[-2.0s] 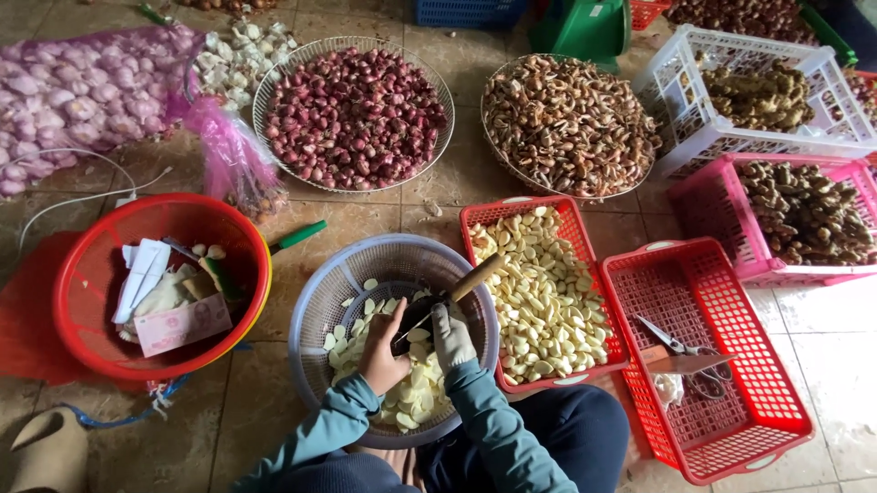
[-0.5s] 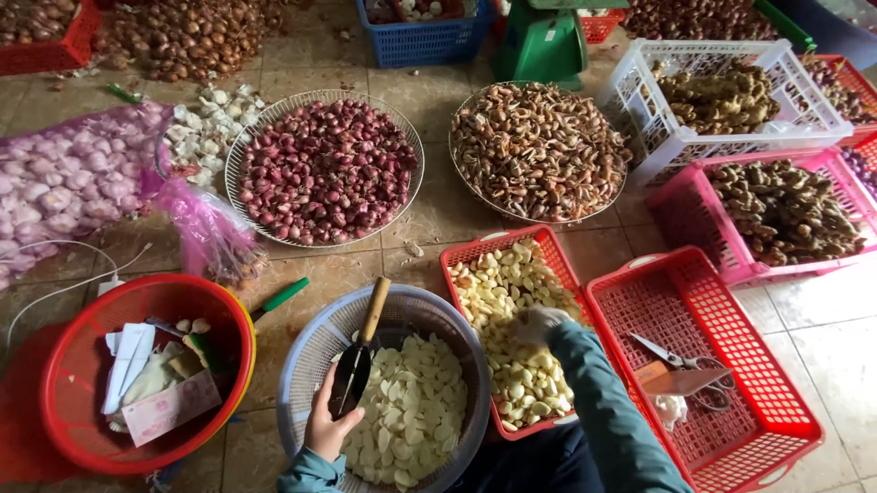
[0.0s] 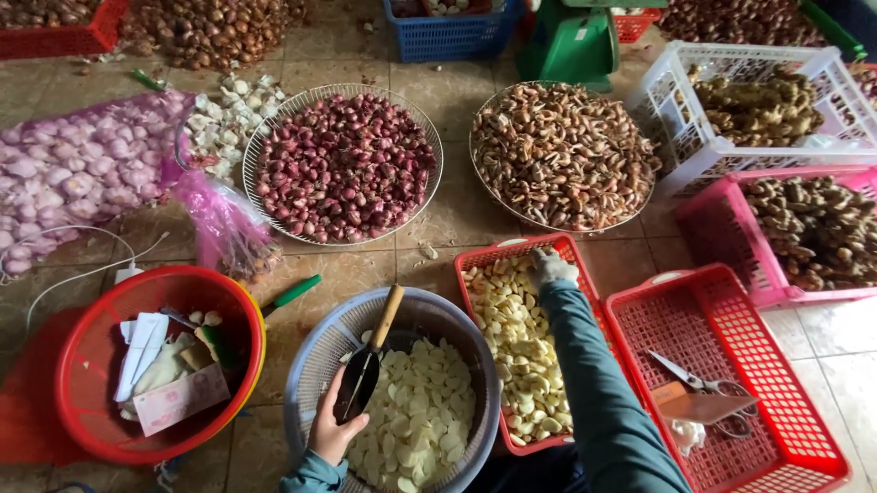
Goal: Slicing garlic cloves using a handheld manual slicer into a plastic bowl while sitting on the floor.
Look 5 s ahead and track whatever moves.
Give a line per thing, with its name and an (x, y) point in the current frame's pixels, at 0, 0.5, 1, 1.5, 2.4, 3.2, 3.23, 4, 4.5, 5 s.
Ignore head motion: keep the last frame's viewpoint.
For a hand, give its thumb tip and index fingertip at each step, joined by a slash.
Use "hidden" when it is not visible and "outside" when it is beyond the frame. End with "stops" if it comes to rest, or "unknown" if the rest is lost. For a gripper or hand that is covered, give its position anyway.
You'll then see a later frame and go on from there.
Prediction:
black handheld slicer with wooden handle: (369, 356) (364, 360) (411, 358) (438, 347) (435, 350) (434, 347) (435, 347) (441, 356) (427, 334) (465, 359)
left hand: (365, 419)/(344, 369) (362, 426)/(339, 376) (382, 422)/(379, 360) (411, 404)/(404, 342) (403, 398)/(408, 340) (401, 401)/(404, 341) (401, 400)/(403, 341) (400, 405)/(409, 341) (390, 384)/(389, 328) (436, 414)/(434, 347)
right hand: (527, 268)/(532, 250) (524, 282)/(534, 267) (523, 333)/(507, 317) (456, 350)/(434, 347) (436, 344)/(430, 352) (430, 336)/(426, 347) (430, 339)/(426, 352) (439, 351)/(434, 366) (539, 331)/(548, 339) (462, 372)/(456, 362)

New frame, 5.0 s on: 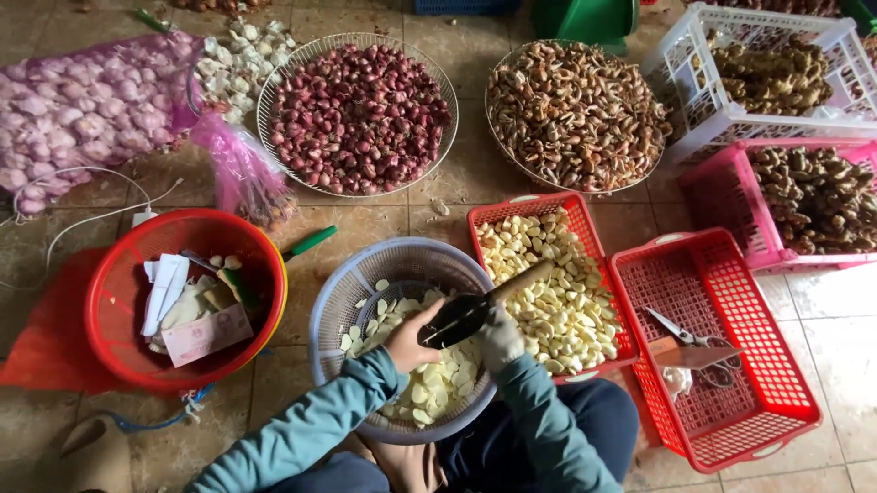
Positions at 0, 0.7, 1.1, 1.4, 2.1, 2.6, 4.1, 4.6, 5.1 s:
black handheld slicer with wooden handle: (476, 308) (464, 305) (458, 303) (458, 305) (447, 294) (442, 289) (461, 301) (466, 304) (460, 299)
left hand: (445, 358)/(446, 296) (423, 352)/(433, 296) (420, 352)/(429, 296) (418, 352)/(429, 296) (400, 334)/(416, 287) (403, 333)/(409, 281) (420, 351)/(430, 295) stops
right hand: (471, 320)/(466, 312) (463, 300)/(455, 317) (456, 308)/(448, 313) (446, 325)/(447, 318) (476, 332)/(482, 296) (528, 296)/(530, 296) (456, 300)/(453, 314) (462, 303)/(454, 311) (450, 300)/(443, 317)

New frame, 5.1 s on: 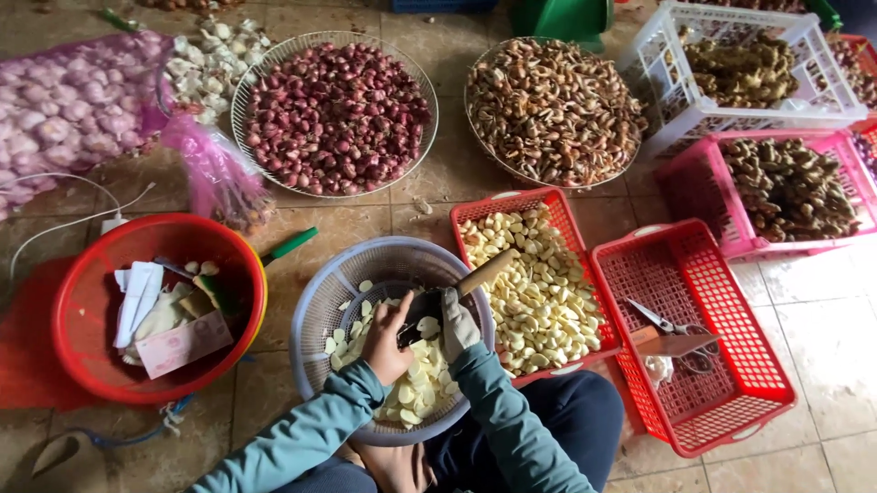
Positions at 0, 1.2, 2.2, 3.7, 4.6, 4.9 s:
left hand: (405, 352)/(413, 294) (434, 352)/(427, 294) (415, 352)/(420, 295) (408, 351)/(401, 290) (437, 358)/(433, 300) (417, 351)/(425, 295)
right hand: (438, 297)/(431, 314) (453, 304)/(463, 292) (441, 296)/(441, 316) (441, 337)/(449, 308) (462, 325)/(460, 295) (450, 304)/(439, 303)

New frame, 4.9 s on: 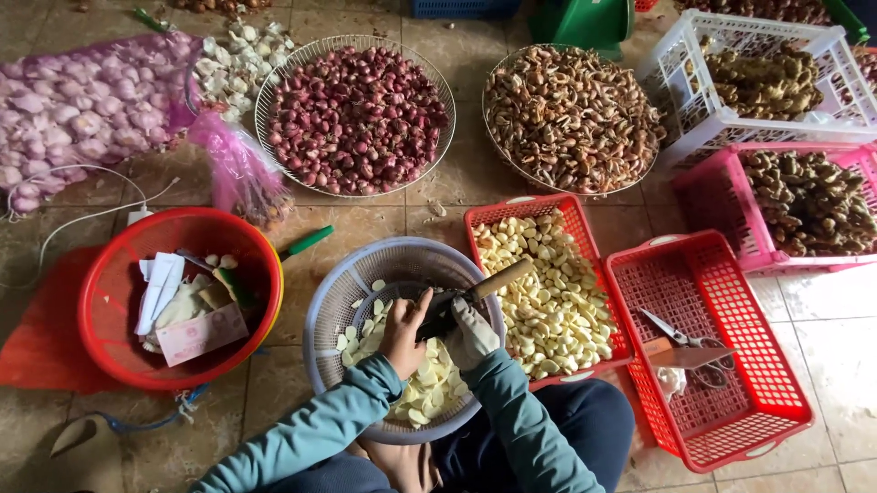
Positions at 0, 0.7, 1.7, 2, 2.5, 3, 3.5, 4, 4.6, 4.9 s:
black handheld slicer with wooden handle: (460, 300) (451, 294) (453, 296) (447, 290) (438, 280) (469, 301) (459, 298) (457, 301) (436, 277) (435, 283)
left hand: (422, 346)/(432, 291) (415, 346)/(420, 290) (413, 345)/(424, 288) (401, 332)/(418, 287) (396, 329)/(406, 278) (431, 350)/(437, 295) (418, 346)/(430, 292) (415, 347)/(429, 292) (411, 339)/(405, 276) (412, 336)/(402, 280)
right hand: (457, 299)/(446, 298) (449, 291)/(443, 301) (453, 288)/(446, 302) (432, 327)/(441, 308) (570, 294)/(571, 288) (469, 300)/(453, 294) (449, 294)/(448, 300) (453, 292)/(451, 314) (463, 316)/(475, 283) (537, 291)/(549, 293)

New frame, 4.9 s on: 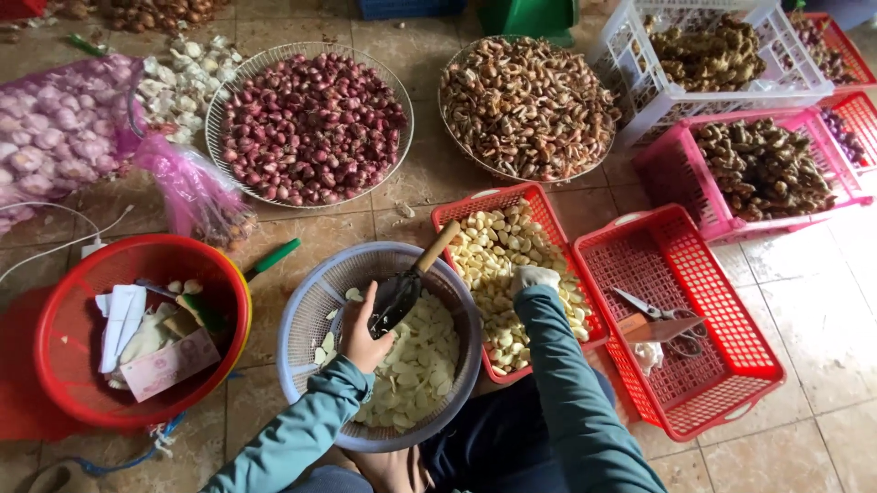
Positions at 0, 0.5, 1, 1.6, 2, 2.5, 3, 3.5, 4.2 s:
black handheld slicer with wooden handle: (408, 281) (414, 278) (430, 284) (423, 284) (419, 284) (431, 289) (433, 293) (424, 288) (417, 282)
left hand: (392, 336)/(374, 282) (405, 335)/(386, 279) (403, 342)/(398, 285) (394, 340)/(390, 284) (389, 339)/(386, 282) (395, 341)/(396, 285) (393, 344)/(400, 289) (395, 348)/(389, 281) (404, 337)/(389, 281)
right hand: (515, 276)/(526, 276) (506, 266)/(511, 255) (423, 291)/(420, 288) (417, 279)/(411, 275) (405, 284)/(405, 296) (426, 290)/(414, 290) (428, 287)/(419, 296) (418, 320)/(422, 293) (530, 284)/(530, 267)

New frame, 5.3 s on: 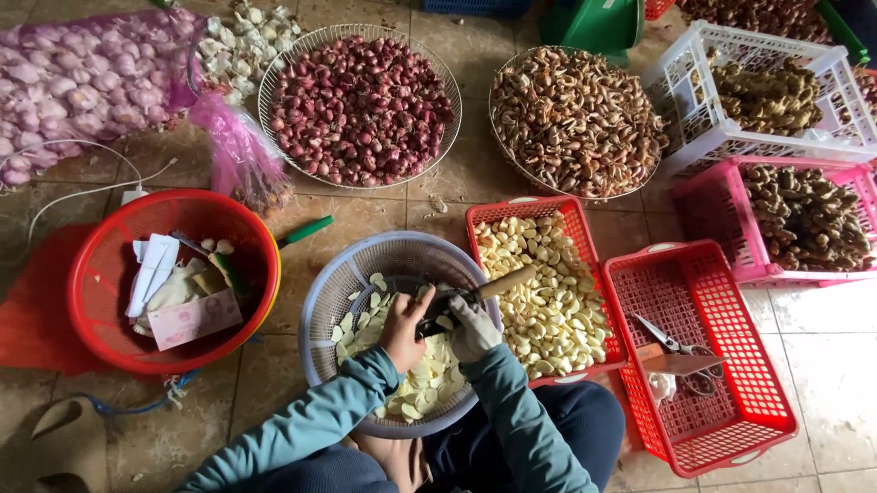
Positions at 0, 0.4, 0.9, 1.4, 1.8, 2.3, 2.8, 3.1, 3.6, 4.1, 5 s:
black handheld slicer with wooden handle: (462, 301) (457, 298) (458, 300) (458, 300) (455, 294) (444, 281) (438, 279) (437, 282) (432, 277) (436, 283) (462, 285)
left hand: (420, 342)/(434, 289) (416, 340)/(426, 287) (415, 341)/(428, 289) (417, 342)/(430, 287) (406, 328)/(425, 282) (399, 323)/(413, 272) (402, 328)/(403, 271) (403, 330)/(401, 273) (403, 330)/(396, 272) (407, 331)/(401, 275) (424, 333)/(430, 276)
right hand: (453, 297)/(448, 301) (451, 291)/(440, 304) (457, 293)/(449, 303) (456, 292)/(452, 305) (427, 332)/(439, 317) (540, 327)/(548, 312) (552, 326)/(568, 289) (509, 327)/(529, 289) (538, 259)/(546, 248) (540, 305)/(545, 303) (450, 284)/(445, 295)

